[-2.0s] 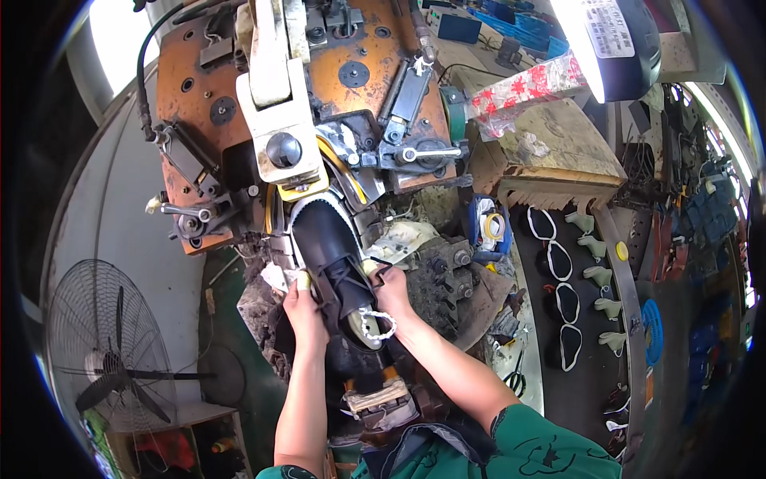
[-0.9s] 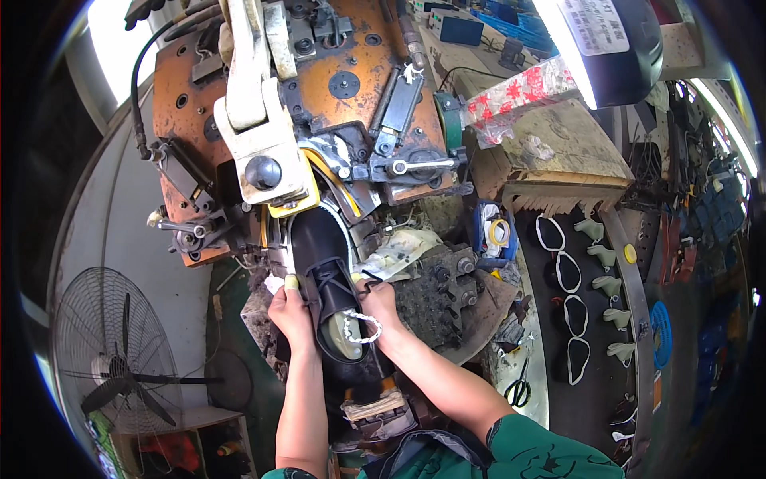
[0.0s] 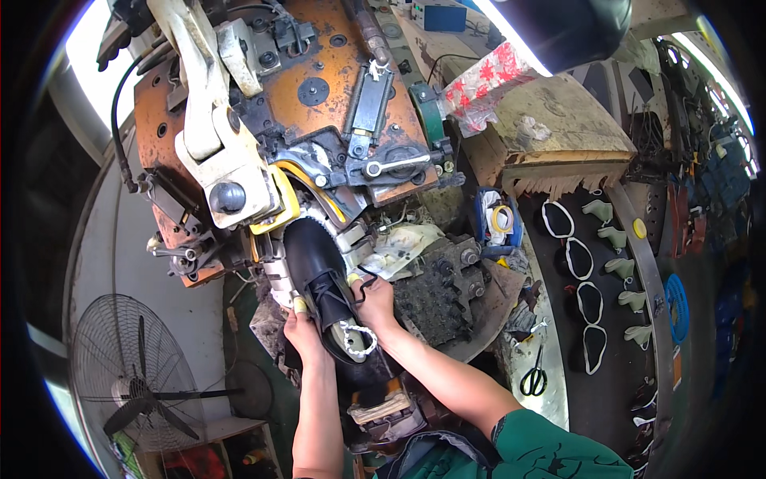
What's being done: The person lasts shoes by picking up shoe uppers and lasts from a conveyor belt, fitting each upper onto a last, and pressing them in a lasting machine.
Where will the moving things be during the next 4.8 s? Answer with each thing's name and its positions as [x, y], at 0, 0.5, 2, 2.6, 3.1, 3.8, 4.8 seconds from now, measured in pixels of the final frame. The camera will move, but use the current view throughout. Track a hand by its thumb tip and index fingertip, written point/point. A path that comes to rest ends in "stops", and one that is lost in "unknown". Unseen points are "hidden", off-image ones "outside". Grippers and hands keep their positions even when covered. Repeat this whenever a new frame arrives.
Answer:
black shoe with red laces on a last: hidden hidden [586, 347] [641, 362] stops
black shoe upper with brown laces: [594, 350] [594, 350] [594, 350] [605, 339] [606, 369] [629, 329] [573, 387]
green shoe last: [639, 336] [639, 336] [639, 336] [641, 324] [624, 323] [618, 311] [575, 275]
left hand: [298, 301]/[308, 294] [351, 395]/[344, 387] [612, 332]/[613, 325] [628, 328]/[633, 311] [616, 315]/[616, 312] [603, 301]/[602, 294] [552, 268]/[547, 267]
right hand: [353, 283]/[349, 281] [397, 299]/[393, 307] [582, 363]/[592, 360] [598, 343]/[600, 341] [598, 375]/[599, 371] [638, 346]/[636, 343] [579, 402]/[582, 402]

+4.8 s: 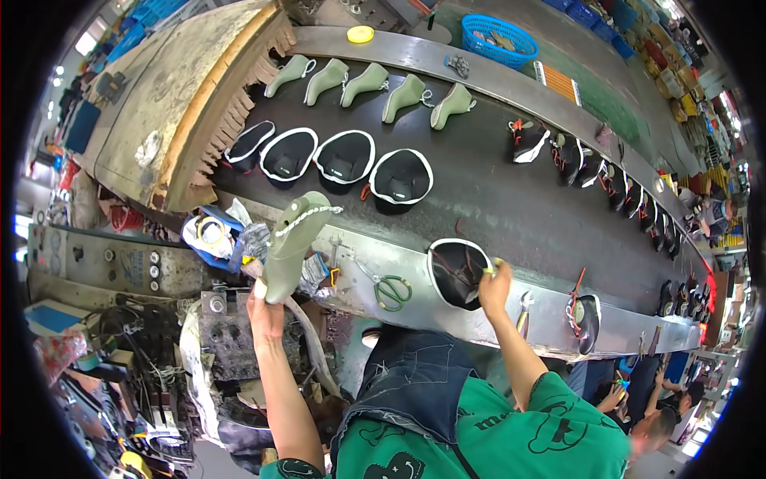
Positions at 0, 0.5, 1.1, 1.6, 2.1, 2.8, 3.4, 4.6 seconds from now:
black shoe upper with brown laces: [461, 273] [475, 269] [462, 271] [463, 268] [450, 278] [349, 290] [270, 346] [222, 398]
green shoe last: [293, 243] [342, 253] [359, 255] [369, 253] [352, 248] [394, 309] [311, 395] [254, 429]
left hand: [262, 280]/[270, 268] [294, 280]/[302, 270] [319, 276]/[317, 269] [331, 274]/[327, 267] [320, 271]/[313, 262] [295, 298]/[298, 291] [206, 326]/[216, 321] [165, 382]/[178, 387]
right hand: [487, 273]/[494, 266] [407, 228]/[405, 223] [475, 256]/[491, 248] [483, 287]/[480, 285] [456, 277]/[457, 276] [414, 272]/[403, 270] [314, 323]/[309, 322] [292, 396]/[293, 387]

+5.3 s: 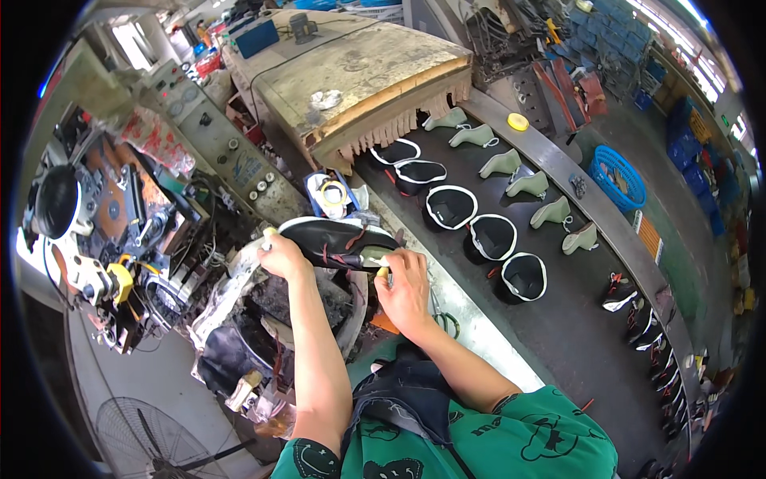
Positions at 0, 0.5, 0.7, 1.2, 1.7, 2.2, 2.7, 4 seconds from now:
black shoe upper with brown laces: [337, 243] [360, 239] [360, 242] [356, 249] [365, 258] [375, 292] [453, 312] [457, 307]
green shoe last: [375, 256] [395, 250] [396, 261] [391, 278] [399, 299] [405, 314] hidden [478, 336]
left hand: [266, 228]/[260, 246] [293, 226]/[286, 240] [294, 223]/[293, 230] [291, 209]/[289, 221] [323, 199]/[322, 212] [332, 247]/[332, 256] [427, 282]/[425, 288] [426, 278]/[432, 272]
right hand: [385, 275]/[390, 261] [406, 267]/[412, 254] [407, 276]/[414, 266] [396, 310]/[401, 300] [389, 306]/[390, 297] [412, 304]/[410, 294] [470, 341]/[471, 336] [493, 334]/[481, 330]

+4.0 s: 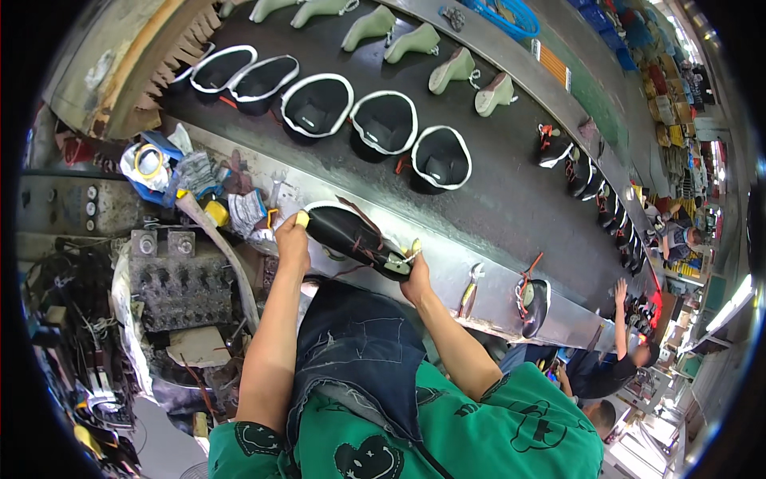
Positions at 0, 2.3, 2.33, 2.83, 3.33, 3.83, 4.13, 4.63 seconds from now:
black shoe upper with brown laces: [354, 239] [153, 432] [154, 432] [150, 433] [155, 425] [157, 427] [157, 427] hidden
green shoe last: [396, 263] [179, 461] [180, 461] [177, 462] [182, 452] [182, 454] [182, 454] hidden
left hand: [302, 221]/[305, 208] [166, 428]/[164, 420] [167, 428]/[165, 420] [167, 429]/[167, 419] [181, 421]/[180, 413] [279, 423]/[266, 416] outside [139, 329]/[163, 310]
right hand: [414, 245]/[397, 243] [154, 394]/[154, 398] [155, 394]/[155, 398] [154, 397]/[154, 399] [159, 389]/[163, 389] [165, 376]/[167, 375] [175, 405]/[179, 406] [231, 389]/[210, 333]

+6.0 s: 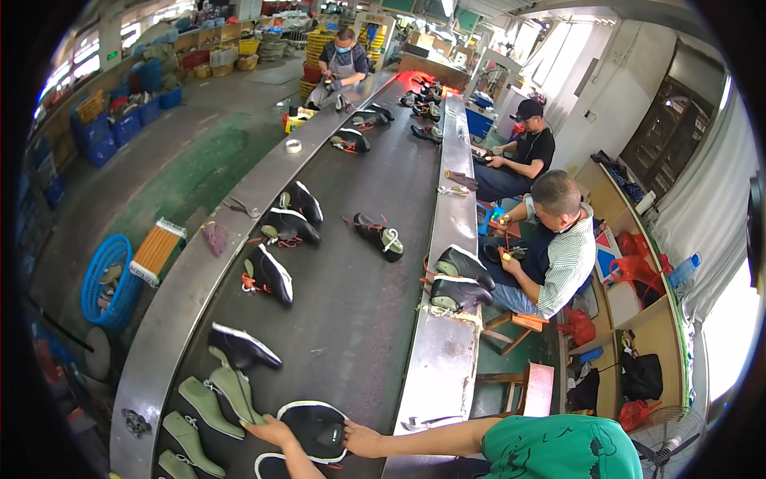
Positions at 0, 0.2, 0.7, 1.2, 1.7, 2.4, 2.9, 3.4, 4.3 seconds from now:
black shoe with black laces on a last: [244, 347] [244, 347] [244, 347] [244, 347] [244, 347] [244, 347] [244, 347] [244, 347] [252, 442]
green shoe last: [236, 393] [239, 413] [189, 395] [194, 417] [228, 416] stops
black shoe upper with orange laces: [314, 431] [336, 442] [364, 433] [371, 443] stops
green shoe last: [177, 467] [177, 467] hidden hidden hidden hidden hidden hidden outside
left hand: [263, 418]/[240, 421] [268, 438]/[246, 442] [192, 418]/[183, 420] [186, 442]/[176, 447] [169, 465]/[160, 464] outside outside outside [218, 467]/[193, 459]
right hand: [350, 448]/[349, 444] [373, 460]/[372, 457] [397, 452]/[393, 450] [385, 429]/[376, 424] [487, 168]/[490, 142] [494, 157]/[494, 132] [498, 155]/[497, 130] [490, 159]/[490, 136] [245, 462]/[228, 446]

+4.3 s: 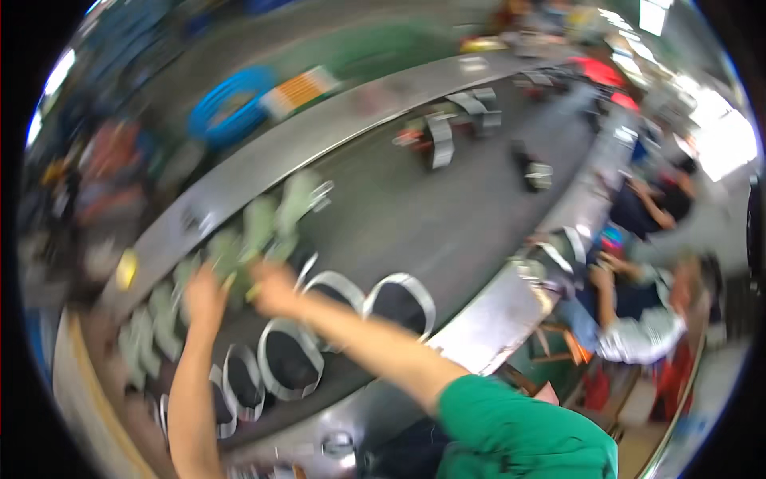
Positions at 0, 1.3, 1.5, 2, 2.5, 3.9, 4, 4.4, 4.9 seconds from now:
black shoe with black laces on a last: [287, 266] [321, 300] [321, 300] [321, 300] [321, 300] hidden hidden hidden hidden
black shoe upper with orange laces: [400, 309] [403, 314] [408, 354] [334, 472] outside outside outside outside outside
green shoe last: [191, 281] [270, 375] [301, 377] [383, 410] outside outside outside outside outside
left hand: [237, 273]/[219, 253] [252, 406]/[253, 400] [279, 410]/[278, 405] [312, 473]/[303, 461] outside outside outside outside outside
right hand: [266, 281]/[262, 259] [405, 356]/[403, 349] [415, 371]/[407, 365] [361, 407]/[357, 413] outside outside outside outside outside

